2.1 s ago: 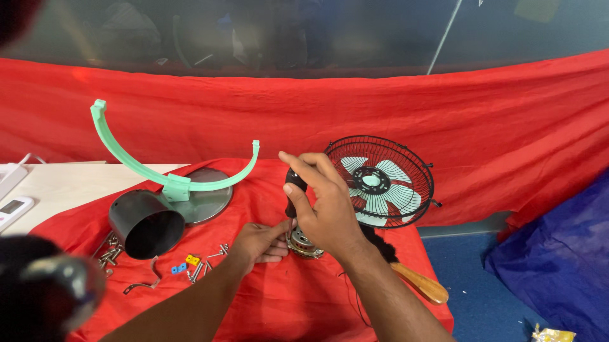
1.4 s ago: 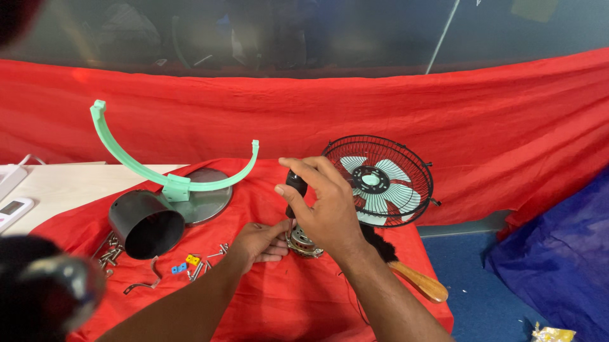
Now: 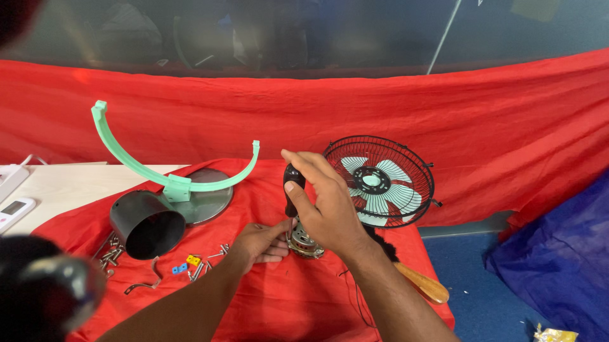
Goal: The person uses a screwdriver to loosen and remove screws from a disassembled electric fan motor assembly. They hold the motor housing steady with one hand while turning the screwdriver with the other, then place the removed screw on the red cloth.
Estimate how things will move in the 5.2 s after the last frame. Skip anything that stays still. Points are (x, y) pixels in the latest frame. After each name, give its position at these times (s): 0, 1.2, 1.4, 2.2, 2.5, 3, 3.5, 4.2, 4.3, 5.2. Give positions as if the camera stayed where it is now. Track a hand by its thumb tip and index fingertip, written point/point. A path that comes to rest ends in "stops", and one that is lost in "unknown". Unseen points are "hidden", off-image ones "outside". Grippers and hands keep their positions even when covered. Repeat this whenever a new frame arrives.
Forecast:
black-handled screwdriver: (293, 196) (287, 198) (286, 200) (286, 201) (284, 198) (278, 199) (286, 196) (278, 198) stops
left hand: (292, 220)/(287, 240) (299, 216)/(294, 228) (304, 219)/(293, 229) (303, 217)/(290, 231) (306, 219)/(290, 232) (304, 221)/(293, 232) (304, 218)/(297, 228) (302, 227)/(297, 229) stops
right hand: (290, 184)/(285, 151) (282, 192)/(270, 160) (285, 195)/(268, 161) (279, 192)/(275, 162) (287, 193)/(273, 159) (275, 186)/(269, 156) (277, 183)/(278, 156) (272, 181)/(269, 156) (272, 179)/(266, 151) (263, 182)/(269, 158)

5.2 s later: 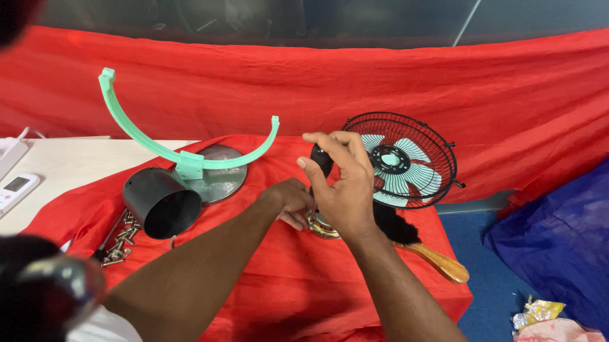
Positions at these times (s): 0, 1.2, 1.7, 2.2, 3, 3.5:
right hand: (302, 159)/(308, 134) (309, 164)/(310, 143) (317, 163)/(311, 134) (309, 166)/(306, 137) stops

